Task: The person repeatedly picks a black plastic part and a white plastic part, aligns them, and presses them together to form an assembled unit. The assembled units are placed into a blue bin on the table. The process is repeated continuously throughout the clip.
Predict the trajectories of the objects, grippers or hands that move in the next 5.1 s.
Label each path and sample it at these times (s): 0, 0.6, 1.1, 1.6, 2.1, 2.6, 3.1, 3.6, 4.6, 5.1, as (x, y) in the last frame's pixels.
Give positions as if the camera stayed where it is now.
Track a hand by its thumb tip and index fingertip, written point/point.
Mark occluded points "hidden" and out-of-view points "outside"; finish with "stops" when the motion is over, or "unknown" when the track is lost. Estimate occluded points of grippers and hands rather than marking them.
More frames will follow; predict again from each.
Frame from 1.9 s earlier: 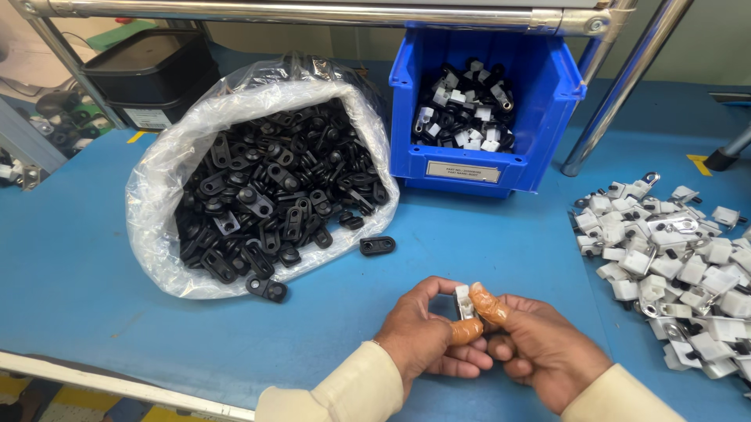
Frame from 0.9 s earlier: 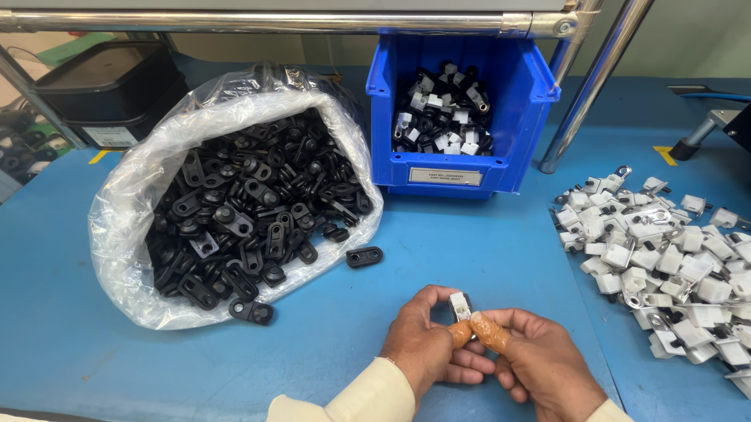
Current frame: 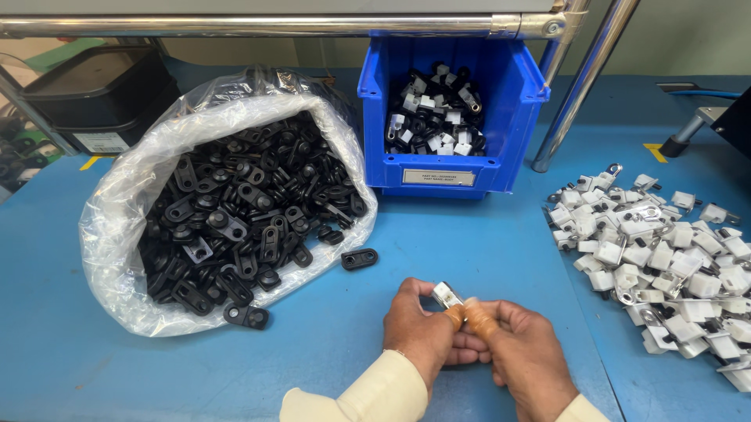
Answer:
black and white assembled unit: (447, 298) (443, 292) (445, 302) (466, 299) (463, 300) (469, 301) (466, 305) (468, 305) hidden hidden
black oval plastic part: (359, 259) (359, 259) (359, 259) (359, 259) (359, 259) (359, 259) (359, 259) (359, 259) (359, 259) (373, 283)
left hand: (461, 307)/(440, 291) (459, 298)/(435, 289) (455, 305)/(445, 291) (464, 305)/(453, 307) (467, 309)/(456, 309) (463, 309)/(460, 308) (480, 325)/(457, 292) (450, 327)/(450, 306) (357, 266)/(360, 251) (373, 282)/(372, 269)
right hand: (473, 302)/(467, 322) (470, 295)/(462, 307) (468, 300)/(467, 310) (504, 266)/(483, 290) (488, 282)/(476, 299) (482, 289)/(474, 297) (492, 299)/(481, 292) (490, 303)/(478, 302) (666, 281)/(677, 262) (645, 232)/(659, 214)

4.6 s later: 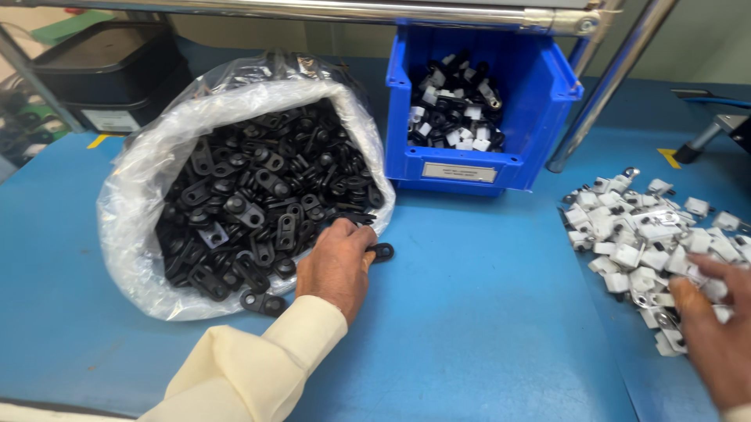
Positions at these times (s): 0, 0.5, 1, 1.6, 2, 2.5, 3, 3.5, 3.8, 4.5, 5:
black oval plastic part: (380, 252) (393, 270) (439, 302) (491, 320) (494, 323) (478, 316) (476, 308) (475, 301) (473, 298) (472, 310) (471, 301)
white plastic part with metal tab: hidden (660, 237) (547, 302) (518, 300) (503, 306) (488, 309) (487, 305) (482, 292) (479, 291) (475, 292) (475, 297)
left hand: (372, 254)/(375, 240) (387, 270)/(387, 258) (431, 298)/(435, 284) (480, 315)/(468, 291) (482, 316)/(461, 312) (466, 305)/(467, 316) (464, 309)/(457, 302) (464, 324)/(463, 324) (476, 310)/(462, 321) (470, 307)/(451, 306) (475, 321)/(459, 302)
right hand: (674, 282)/(685, 263) (655, 233)/(669, 216) (538, 306)/(552, 287) (519, 315)/(520, 287) (499, 317)/(509, 291) (483, 322)/(488, 294) (476, 312)/(483, 286) (492, 299)/(477, 283) (483, 294)/(473, 284) (470, 292)/(468, 280) (473, 285)/(475, 293)

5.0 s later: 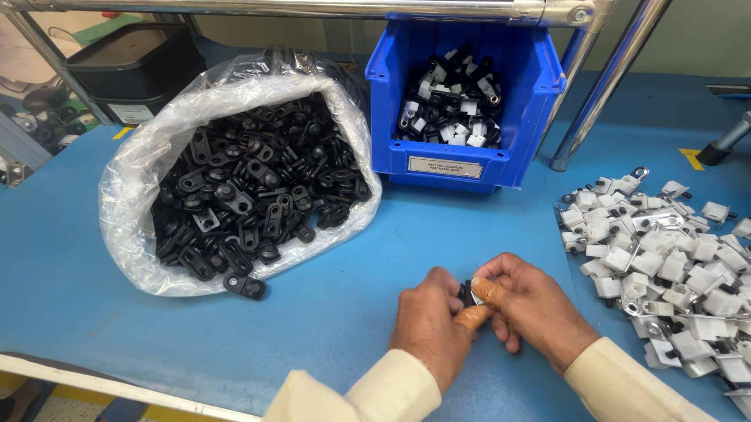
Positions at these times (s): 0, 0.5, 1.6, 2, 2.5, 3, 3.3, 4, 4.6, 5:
black oval plastic part: (467, 295) (468, 315) (447, 301) (445, 304) (459, 301) (459, 296) (472, 300) (474, 287) (465, 296) (460, 302)
white plastic part with metal tab: (476, 294) (473, 290) (456, 296) (452, 298) (465, 295) (466, 290) (463, 292) (464, 282) (482, 298) (464, 306)
left hand: (474, 317)/(459, 297) (475, 296)/(460, 312) (462, 312)/(452, 316) (458, 318)/(447, 291) (465, 318)/(457, 286) (470, 308)/(461, 285) (471, 306)/(459, 284) (477, 296)/(458, 278) (475, 316)/(480, 284) (481, 324)/(473, 287)
right hand: (475, 282)/(477, 291) (474, 282)/(476, 295) (469, 277)/(468, 293) (472, 285)/(470, 317) (499, 297)/(483, 303) (491, 305)/(482, 316) (501, 295)/(481, 310) (502, 293)/(485, 303) (495, 302)/(481, 315) (490, 301)/(488, 307)

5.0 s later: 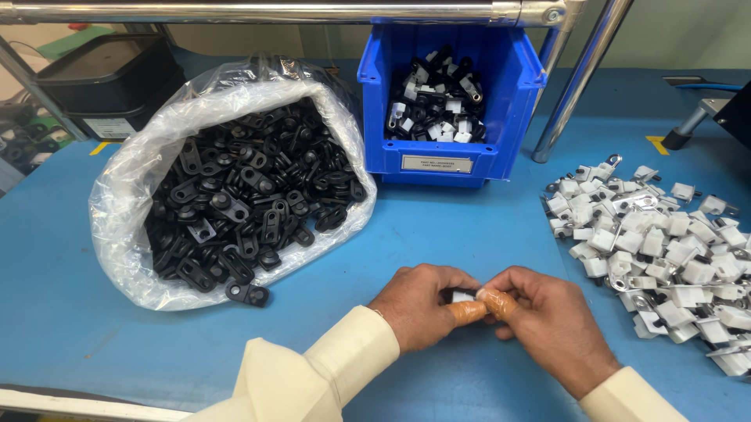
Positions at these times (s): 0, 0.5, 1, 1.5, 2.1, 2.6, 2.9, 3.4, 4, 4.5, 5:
black oval plastic part: (458, 294) (479, 291) (475, 305) (478, 290) (478, 297) (477, 290) (470, 294) (475, 299) (465, 301) (434, 107) hidden
white plastic part with metal tab: (462, 298) (482, 292) (474, 309) (481, 287) (477, 287) (477, 290) (476, 292) (476, 297) (467, 293) (441, 103) hidden
left hand: (481, 314)/(469, 279) (478, 297)/(471, 302) (487, 316)/(470, 311) (482, 296)/(486, 306) (472, 288)/(483, 305) (474, 280)/(477, 296) (477, 307)/(471, 299) (477, 311)/(467, 306) (472, 311)/(458, 299) (356, 240)/(351, 228) (332, 222)/(329, 206)
right hand: (487, 292)/(484, 297) (510, 278)/(491, 300) (504, 285)/(490, 303) (498, 290)/(486, 303) (500, 282)/(488, 299) (503, 286)/(485, 293) (494, 285)/(482, 282) (505, 265)/(489, 287) (489, 283)/(481, 293) (502, 140)/(494, 139) (628, 313)/(638, 305)

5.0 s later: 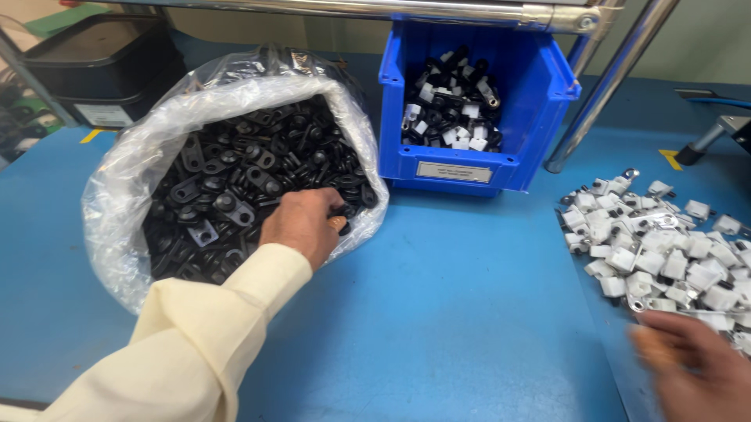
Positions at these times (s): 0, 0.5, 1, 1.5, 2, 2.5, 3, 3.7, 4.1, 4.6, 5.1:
black oval plastic part: (341, 216) (445, 279) (450, 315) (450, 316) (451, 317) (452, 318) (482, 323) (469, 324) (459, 318) (460, 310) (460, 302)
white plastic part with metal tab: (664, 349) (662, 351) (544, 317) (520, 288) (491, 280) (491, 278) (496, 299) (480, 307) (472, 313) (476, 310) (474, 299)
left hand: (339, 222)/(336, 205) (459, 298)/(431, 276) (446, 306)/(448, 296) (441, 308)/(437, 290) (450, 304)/(434, 301) (446, 301)/(431, 302) (470, 304)/(457, 300) (462, 315)/(451, 319) (449, 313)/(448, 316) (456, 312)/(442, 312) (464, 324)/(452, 324)
right hand: (633, 323)/(643, 316) (651, 360)/(674, 337) (546, 315)/(557, 297) (514, 288)/(526, 277) (483, 289)/(492, 266) (484, 284)/(499, 262) (492, 310)/(498, 289) (475, 317)/(487, 293) (471, 326)/(475, 297) (466, 323)/(473, 294) (474, 306)/(471, 288)

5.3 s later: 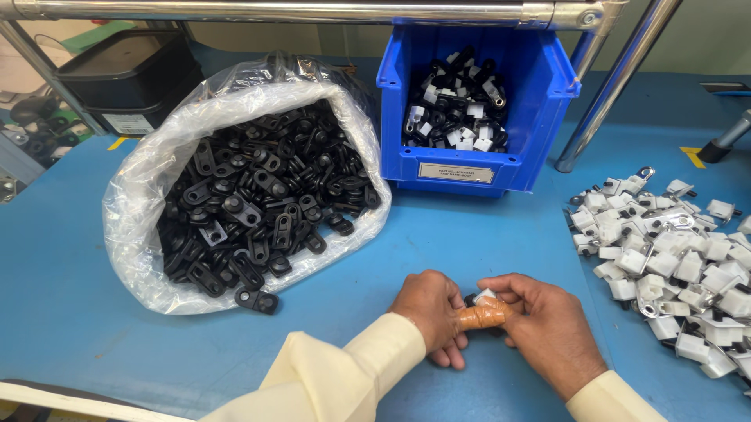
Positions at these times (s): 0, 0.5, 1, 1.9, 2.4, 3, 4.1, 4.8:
black oval plastic part: (472, 301) (475, 316) (471, 312) (471, 304) (478, 309) (453, 305) (474, 302) (481, 291)
white plastic part with metal tab: (485, 298) (483, 296) (486, 297) (482, 307) (486, 308) (460, 301) (466, 294) (472, 289)
left hand: (472, 318)/(460, 322) (467, 299)/(467, 316) (477, 319)/(464, 296) (490, 316)/(465, 325) (492, 316)/(484, 335) (466, 317)/(455, 318) (472, 309)/(469, 287) (484, 302)/(469, 279)
right hand: (490, 306)/(482, 288) (481, 299)/(480, 285) (476, 299)/(478, 287) (487, 292)/(488, 303) (485, 291)/(487, 303) (493, 287)/(481, 316) (499, 308)/(488, 316) (502, 301)/(488, 312)

